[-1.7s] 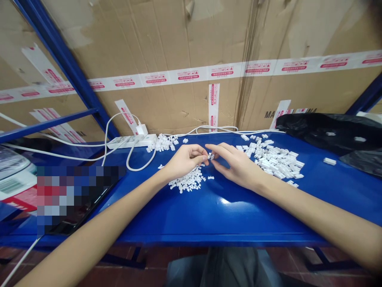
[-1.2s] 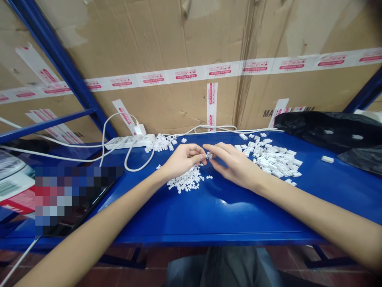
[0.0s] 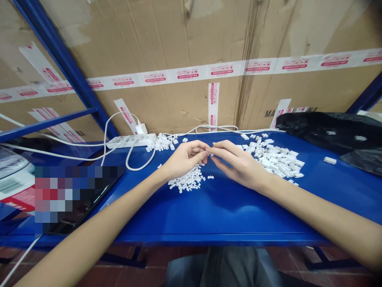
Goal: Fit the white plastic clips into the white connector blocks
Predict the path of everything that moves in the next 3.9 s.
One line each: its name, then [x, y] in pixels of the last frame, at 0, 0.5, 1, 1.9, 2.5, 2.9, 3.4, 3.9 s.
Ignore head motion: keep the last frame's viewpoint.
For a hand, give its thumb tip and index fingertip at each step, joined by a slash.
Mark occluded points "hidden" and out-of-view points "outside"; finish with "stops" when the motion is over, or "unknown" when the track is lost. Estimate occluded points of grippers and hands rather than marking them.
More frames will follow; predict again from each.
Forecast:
white connector block: [211, 155] [210, 154] [204, 149] [205, 149] [206, 151] [206, 151] [206, 150] [210, 149]
small white plastic clip: [210, 177] [210, 177] [210, 177] hidden hidden hidden [213, 158] [212, 151]
left hand: [211, 153]/[212, 153] [211, 154]/[212, 158] [208, 149]/[204, 155] [206, 151]/[207, 152] [208, 153]/[207, 156] [207, 154]/[207, 156] [209, 152]/[207, 156] [214, 151]/[214, 156]
right hand: [217, 159]/[205, 152] [216, 160]/[204, 150] [215, 160]/[209, 156] [212, 166]/[211, 168] [215, 165]/[208, 165] [214, 165]/[209, 167] [215, 158]/[213, 160] [217, 154]/[214, 157]

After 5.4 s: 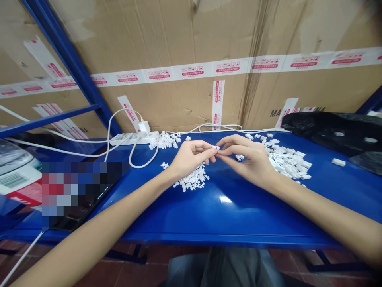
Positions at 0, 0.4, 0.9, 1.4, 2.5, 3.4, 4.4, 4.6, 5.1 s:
white connector block: [216, 148] [215, 148] [189, 135] [174, 135] hidden hidden hidden hidden hidden
white connector block: hidden hidden hidden hidden hidden [240, 144] [222, 154] stops
left hand: [220, 151]/[218, 156] [219, 151]/[218, 154] [192, 135]/[191, 141] [174, 134]/[172, 138] [184, 137]/[184, 138] [199, 147]/[196, 153] [210, 166]/[210, 167] [209, 165]/[209, 168] [213, 157]/[213, 155]
right hand: [222, 154]/[221, 160] [223, 153]/[219, 156] [229, 147]/[223, 145] [237, 142]/[233, 143] [241, 142]/[239, 145] [240, 147]/[242, 146] [222, 157]/[217, 154] stops

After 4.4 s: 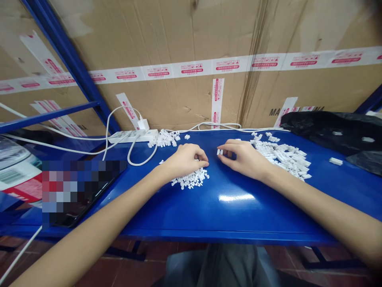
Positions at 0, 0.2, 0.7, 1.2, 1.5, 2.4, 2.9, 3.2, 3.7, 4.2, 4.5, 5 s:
white connector block: [220, 152] [220, 152] [219, 152] [212, 161] hidden hidden [221, 161] stops
small white plastic clip: hidden hidden hidden hidden hidden [211, 154] [215, 151] [220, 151] [222, 156] [223, 156] [224, 157] [224, 159]
left hand: [208, 164]/[208, 165] [207, 163]/[207, 166] [211, 155]/[211, 153] [213, 154]/[211, 151] [214, 151]/[211, 149] [214, 153]/[212, 150] [216, 156]/[213, 150] [211, 161]/[212, 157] [215, 164]/[215, 161] [219, 168]/[220, 167] [219, 170]/[225, 166] [219, 172]/[225, 166]
right hand: [220, 155]/[215, 153] [220, 156]/[216, 153] [218, 155]/[215, 155] [214, 165]/[208, 160] [214, 162]/[214, 166] [215, 159]/[205, 151] [215, 155]/[212, 158] [220, 149]/[217, 152] [222, 155]/[220, 159] stops

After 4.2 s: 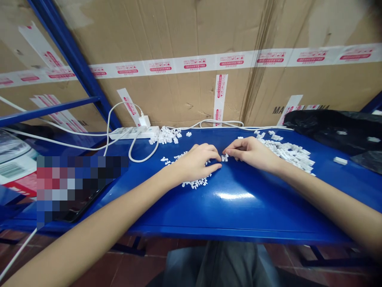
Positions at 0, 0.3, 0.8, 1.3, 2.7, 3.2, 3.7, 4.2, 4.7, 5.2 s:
right hand: [226, 153]/[223, 157] [226, 154]/[225, 157] [226, 155]/[225, 158] [225, 156]/[225, 157] [226, 159]/[222, 163] [227, 161]/[223, 161] [226, 161]/[224, 161] [226, 151]/[229, 159] [228, 157]/[224, 157] [225, 155]/[224, 158]

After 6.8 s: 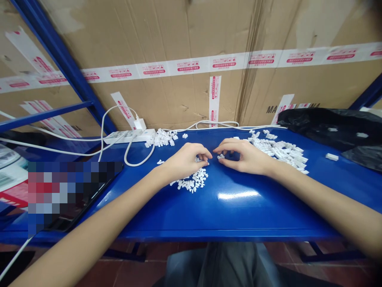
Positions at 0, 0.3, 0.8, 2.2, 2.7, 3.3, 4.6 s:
left hand: [208, 162]/[213, 161] [213, 156]/[211, 152] [214, 154]/[211, 151] [211, 155]/[215, 156] [210, 157]/[215, 158] [211, 161]/[222, 159] [215, 163]/[218, 164]
right hand: [221, 160]/[213, 156] [216, 163]/[214, 160] [215, 160]/[215, 164] [224, 158]/[224, 163] [224, 159]/[223, 164] [223, 161]/[221, 165] [224, 162]/[218, 168]

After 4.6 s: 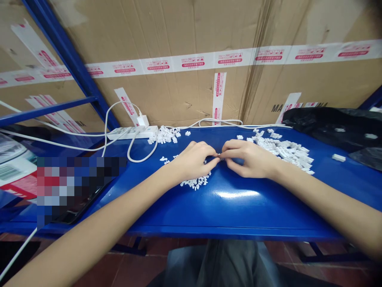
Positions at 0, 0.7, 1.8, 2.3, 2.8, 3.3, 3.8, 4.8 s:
white connector block: [240, 137] hidden [226, 146] [215, 160] stops
left hand: [218, 161]/[221, 162] [216, 160]/[224, 160] [208, 152]/[208, 153] [207, 155]/[209, 158] [206, 159]/[213, 158] [210, 163]/[214, 161] [217, 153]/[216, 149] [219, 157]/[218, 153]
right hand: [227, 160]/[221, 165] [231, 149]/[222, 149] [232, 149]/[224, 147] [218, 161]/[209, 160] [219, 160]/[209, 158] [220, 159]/[212, 161] [219, 157]/[215, 159] [219, 155]/[215, 158]

